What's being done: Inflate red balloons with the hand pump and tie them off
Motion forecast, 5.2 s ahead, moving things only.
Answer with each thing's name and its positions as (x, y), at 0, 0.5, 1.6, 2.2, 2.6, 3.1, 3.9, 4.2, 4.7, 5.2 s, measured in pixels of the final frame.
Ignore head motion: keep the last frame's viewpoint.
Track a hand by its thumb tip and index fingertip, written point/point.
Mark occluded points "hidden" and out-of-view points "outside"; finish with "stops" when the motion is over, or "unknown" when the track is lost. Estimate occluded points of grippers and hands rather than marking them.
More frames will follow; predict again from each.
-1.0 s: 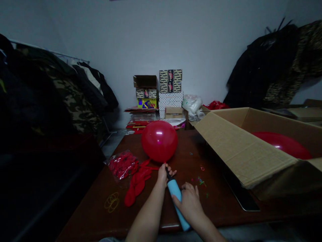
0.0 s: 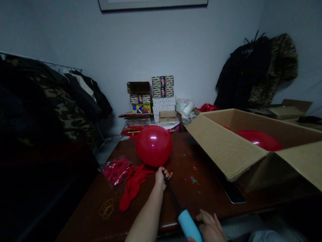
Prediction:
light blue hand pump: (188, 225) (174, 199) (189, 226) (174, 201) (177, 209) (188, 224) (172, 202) (177, 212) (187, 226) (180, 211)
right hand: (189, 236)/(194, 232) (172, 192)/(176, 188) unknown

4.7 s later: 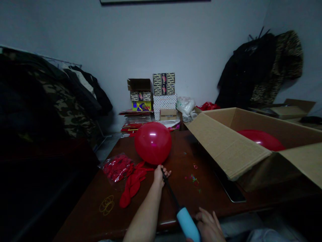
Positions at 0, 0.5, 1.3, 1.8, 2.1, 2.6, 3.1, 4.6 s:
inflated red balloon: (153, 143) (154, 144) (152, 143) (152, 142) (152, 139) (153, 143) (155, 145) (149, 150)
light blue hand pump: (187, 223) (178, 207) (169, 202) (170, 195) (175, 198) (174, 197) (176, 203) (176, 203)
left hand: (161, 165)/(162, 168) (162, 165)/(162, 168) (161, 165)/(161, 170) (159, 163)/(159, 167) (154, 160)/(155, 164) (154, 164)/(156, 168) (155, 168)/(156, 173) (153, 166)/(156, 166)
right hand: (190, 239)/(193, 228) (176, 200)/(180, 198) (163, 182)/(165, 177) (167, 185)/(169, 183) (171, 178)/(174, 177) (167, 174)/(172, 171) (163, 172)/(155, 165) (170, 157)/(165, 147)

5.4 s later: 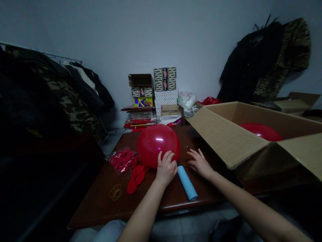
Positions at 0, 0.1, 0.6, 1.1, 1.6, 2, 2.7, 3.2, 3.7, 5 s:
inflated red balloon: (158, 146) (162, 146) (164, 145) (163, 145) (161, 145) (166, 145) (161, 146) (154, 148) (148, 150) (160, 151)
small rubber band: (187, 147) (187, 147) (187, 147) (187, 147) (180, 155) (168, 155) (165, 154) hidden hidden hidden
left hand: (177, 165)/(177, 165) (179, 167)/(179, 167) (179, 168)/(179, 168) (177, 167)/(177, 167) (172, 161)/(172, 161) (166, 159)/(167, 159) (161, 160)/(162, 161) (156, 155)/(157, 156) (155, 157)/(156, 156) (151, 159)/(155, 159)
right hand: (192, 166)/(189, 165) (191, 167)/(189, 167) (188, 168)/(187, 169) (189, 164)/(188, 166) (181, 154)/(180, 154) (168, 155)/(167, 155) (163, 157)/(162, 157) (164, 161)/(162, 160) (159, 155)/(154, 152) (153, 158)/(152, 157)

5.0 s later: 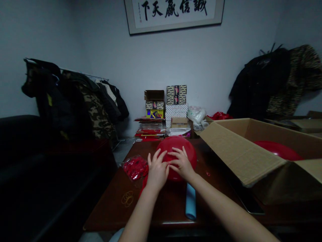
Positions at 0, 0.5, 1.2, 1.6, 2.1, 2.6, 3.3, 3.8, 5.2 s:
inflated red balloon: (176, 159) (178, 160) (175, 163) (174, 163) (166, 167) stops
left hand: (168, 165)/(171, 166) (166, 165)/(169, 163) (165, 171)/(170, 171) (162, 172)/(167, 170) (160, 164)/(162, 166) (153, 158)/(160, 166) (156, 163)/(163, 162) (159, 167)/(160, 160) (159, 167)/(162, 165)
right hand: (169, 166)/(168, 164) (170, 167)/(168, 166) (167, 169)/(168, 168) (166, 168)/(166, 167) (165, 166)/(164, 165) (165, 166)/(164, 165) (165, 168)/(163, 168) (165, 167)/(163, 167) (162, 166)/(161, 166)

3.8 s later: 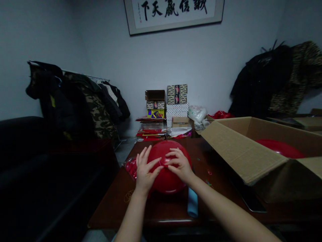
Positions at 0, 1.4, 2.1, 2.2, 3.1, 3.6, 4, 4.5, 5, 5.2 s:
small rubber band: (163, 163) hidden hidden hidden (170, 159) (173, 154) (175, 162) (174, 153) hidden hidden
left hand: (161, 165)/(162, 159) (162, 165)/(164, 164) (163, 163)/(168, 161) (164, 164)/(168, 162) (161, 161)/(164, 160) (166, 162)/(169, 162) stops
right hand: (167, 166)/(165, 165) (164, 165)/(163, 165) (165, 161)/(164, 161) (166, 160)/(166, 161) (175, 157)/(177, 159) (179, 147)/(177, 151) (181, 164)/(182, 163) (179, 148)/(180, 151) (175, 153)/(173, 151) (170, 166)/(168, 159)

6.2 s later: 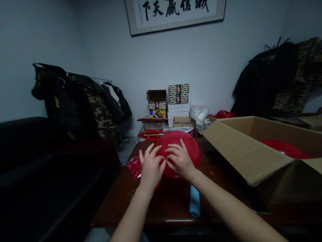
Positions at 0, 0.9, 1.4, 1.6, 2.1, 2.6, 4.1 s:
inflated red balloon: (178, 155) (170, 162) (178, 146) (179, 151) (169, 157) (160, 165) (158, 172)

